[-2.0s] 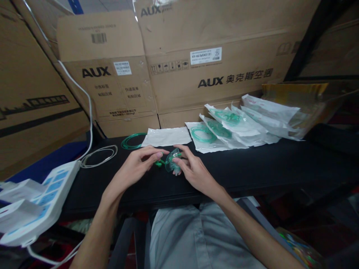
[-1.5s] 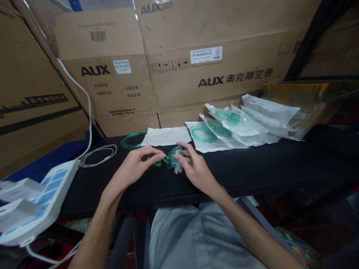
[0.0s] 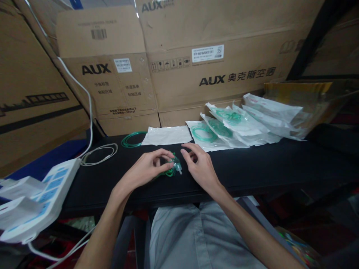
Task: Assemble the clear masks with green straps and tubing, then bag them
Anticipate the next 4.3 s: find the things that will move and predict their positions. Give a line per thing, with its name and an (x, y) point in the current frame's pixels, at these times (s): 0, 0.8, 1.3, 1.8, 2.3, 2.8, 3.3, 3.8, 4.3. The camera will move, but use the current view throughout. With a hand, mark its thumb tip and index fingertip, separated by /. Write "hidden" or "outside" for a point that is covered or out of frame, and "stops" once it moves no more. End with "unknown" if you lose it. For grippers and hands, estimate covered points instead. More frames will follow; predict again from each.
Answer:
clear mask with green strap: (174, 165) (173, 164) (169, 160) (157, 156) (149, 155) (157, 155) (171, 154) (171, 160) (170, 160)
left hand: (175, 165)/(174, 159) (174, 167)/(176, 159) (170, 165)/(173, 156) (158, 161)/(160, 152) (149, 159)/(152, 150) (156, 158)/(156, 151) (166, 161)/(165, 150) (169, 159)/(171, 154) (153, 150)/(153, 155)
right hand: (183, 151)/(180, 147) (175, 160)/(173, 163) (180, 156)/(178, 160) (184, 153)/(182, 156) (189, 150)/(188, 153) (181, 154)/(179, 156) (171, 161)/(171, 151) (171, 168)/(168, 154) (171, 167)/(167, 154)

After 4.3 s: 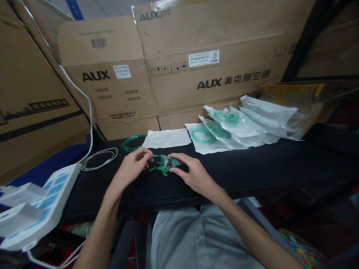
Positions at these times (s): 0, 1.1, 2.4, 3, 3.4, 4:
clear mask with green strap: (169, 163) (169, 156) (174, 155) (182, 156) (177, 158) (179, 158)
coil of green tubing: (135, 143) (135, 143) (135, 143) (135, 143) (131, 145) (140, 164)
left hand: (152, 154)/(153, 158) (165, 151)/(167, 150) (163, 152)/(165, 143) (160, 153)/(165, 148) (134, 155)/(134, 150) (146, 176)/(145, 171)
right hand: (170, 170)/(166, 158) (176, 157)/(172, 168) (177, 161)/(176, 147) (178, 161)/(177, 154) (176, 166)/(174, 160) (177, 164)/(174, 157)

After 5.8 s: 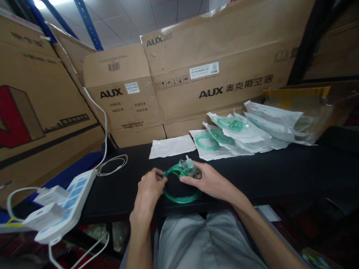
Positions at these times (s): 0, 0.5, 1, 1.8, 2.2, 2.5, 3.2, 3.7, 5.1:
clear mask with green strap: (187, 169) (187, 169) (186, 171) (191, 170) (192, 170) (192, 170) (190, 174) (186, 168) (189, 177)
coil of green tubing: (181, 185) (182, 185) (182, 183) (182, 181) (181, 179) (181, 178) (178, 180) (176, 181) (174, 181)
left hand: (164, 178)/(162, 175) (165, 177)/(166, 172) (166, 175)/(165, 171) (173, 173)/(176, 169) (176, 170)/(181, 168) (178, 169)/(180, 170) (179, 167)/(180, 169) (175, 168)/(178, 173) (177, 169)/(181, 171)
right hand: (181, 177)/(184, 175) (179, 171)/(183, 171) (179, 178)/(181, 169) (184, 172)/(181, 169) (187, 173)/(184, 170) (188, 173)/(187, 171) (184, 170)/(183, 174) stops

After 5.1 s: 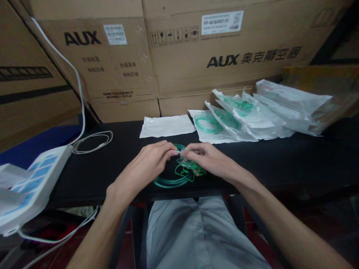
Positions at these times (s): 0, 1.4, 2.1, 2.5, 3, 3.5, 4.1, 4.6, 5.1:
clear mask with green strap: (189, 162) (186, 162) (187, 156) (185, 155) (186, 162) (182, 159) (184, 152) (182, 149) (186, 152)
left hand: (174, 152)/(178, 155) (171, 150)/(177, 152) (168, 150)/(176, 150) (168, 149)/(175, 149) (169, 148)/(176, 149) (167, 151)/(174, 151) (174, 150)/(176, 151) (172, 143)/(164, 160) (169, 142)/(165, 156)
right hand: (182, 154)/(182, 161) (180, 150)/(181, 159) (179, 154)/(176, 156) (178, 153)/(175, 154) (179, 149)/(182, 157) (176, 154)/(174, 157) (181, 155)/(176, 149) (181, 154)/(177, 143) (179, 152)/(174, 151)

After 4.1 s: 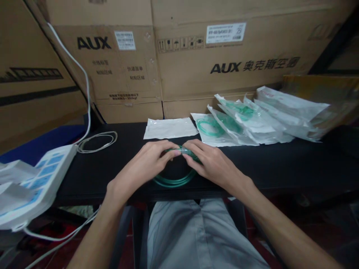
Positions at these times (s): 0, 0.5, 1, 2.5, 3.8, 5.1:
clear mask with green strap: (188, 153) (187, 150) (192, 153) (187, 153) (189, 162) (202, 147)
coil of green tubing: (174, 168) (176, 167) (179, 165) (174, 165) (174, 180) (190, 164)
left hand: (180, 152)/(181, 153) (178, 144)/(170, 160) (175, 143)/(172, 157) (171, 146)/(169, 147) (157, 166)/(159, 162) (178, 142)/(173, 147)
right hand: (186, 157)/(181, 150) (187, 155)/(182, 145) (185, 153)/(180, 153) (181, 158)/(177, 147) (185, 166)/(182, 149) (196, 146)/(187, 142)

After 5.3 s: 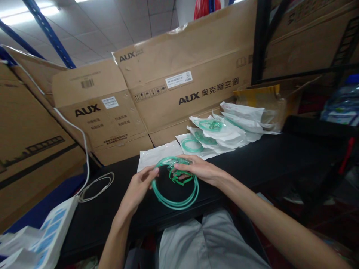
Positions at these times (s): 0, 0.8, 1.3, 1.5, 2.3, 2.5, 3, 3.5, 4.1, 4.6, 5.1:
clear mask with green strap: (181, 167) (207, 142) (204, 144) (199, 145) (185, 164) (185, 162) (184, 164) (186, 168) (186, 165) (182, 167) (182, 168)
coil of green tubing: (175, 183) (194, 151) (192, 155) (187, 157) (172, 180) (172, 178) (173, 180) (177, 185) (181, 178) (178, 181) (179, 182)
white and clear packaging pouch: (160, 154) (160, 155) (158, 169) (157, 171) (155, 177) (154, 176) (154, 174) (148, 171) stops
left hand: (159, 169)/(159, 168) (172, 162)/(172, 165) (172, 182)/(168, 177) (173, 192)/(172, 180) (164, 193)/(166, 185) (162, 199)/(165, 183) (162, 188)/(165, 184) (157, 172)/(160, 174) (165, 171)/(168, 165) (166, 171)/(169, 163) (174, 172)/(177, 166)
right hand: (172, 167)/(170, 165) (201, 143)/(193, 128) (197, 146)/(188, 132) (196, 148)/(186, 136) (180, 166)/(171, 153) (179, 164)/(170, 153) (180, 167)/(171, 155) (181, 169)/(175, 164) (178, 163)/(180, 163) (170, 170)/(178, 160) (170, 172)/(174, 167)

